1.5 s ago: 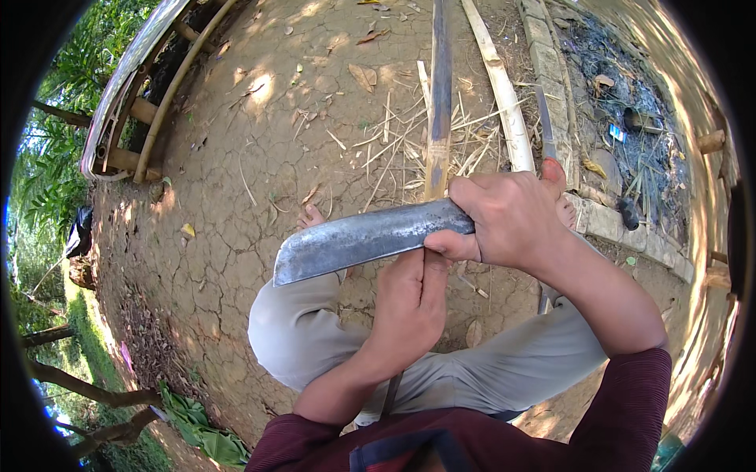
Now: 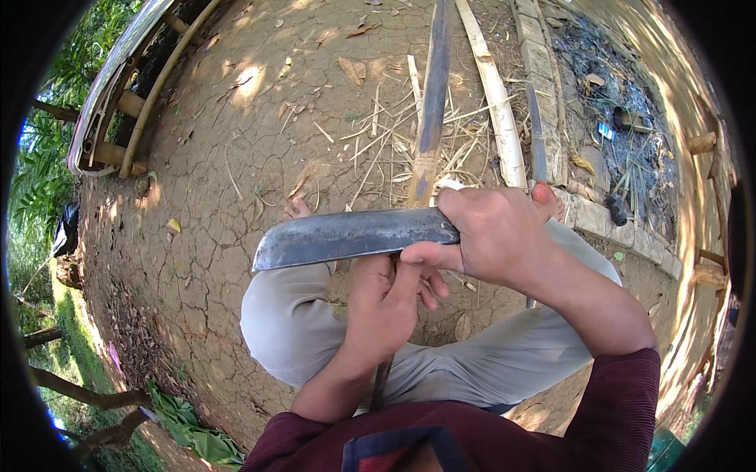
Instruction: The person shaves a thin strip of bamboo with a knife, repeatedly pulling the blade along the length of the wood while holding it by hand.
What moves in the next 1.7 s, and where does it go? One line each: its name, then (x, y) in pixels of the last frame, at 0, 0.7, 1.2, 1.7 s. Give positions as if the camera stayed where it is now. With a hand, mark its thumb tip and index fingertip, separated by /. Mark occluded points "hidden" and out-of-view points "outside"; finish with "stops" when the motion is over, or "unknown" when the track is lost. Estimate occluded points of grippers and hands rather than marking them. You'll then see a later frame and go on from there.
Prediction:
broad steel machete knife: (396, 230) (394, 235) (507, 59) (406, 231)
long dark bamboo strip: (424, 169) (417, 176) (449, 204) (417, 180)
left hand: (412, 241)/(434, 257) (411, 254)/(426, 259) (429, 274)/(441, 262) (398, 241)/(422, 251)
right hand: (406, 261)/(460, 223) (401, 269)/(458, 224) (507, 101)/(536, 136) (417, 257)/(474, 226)

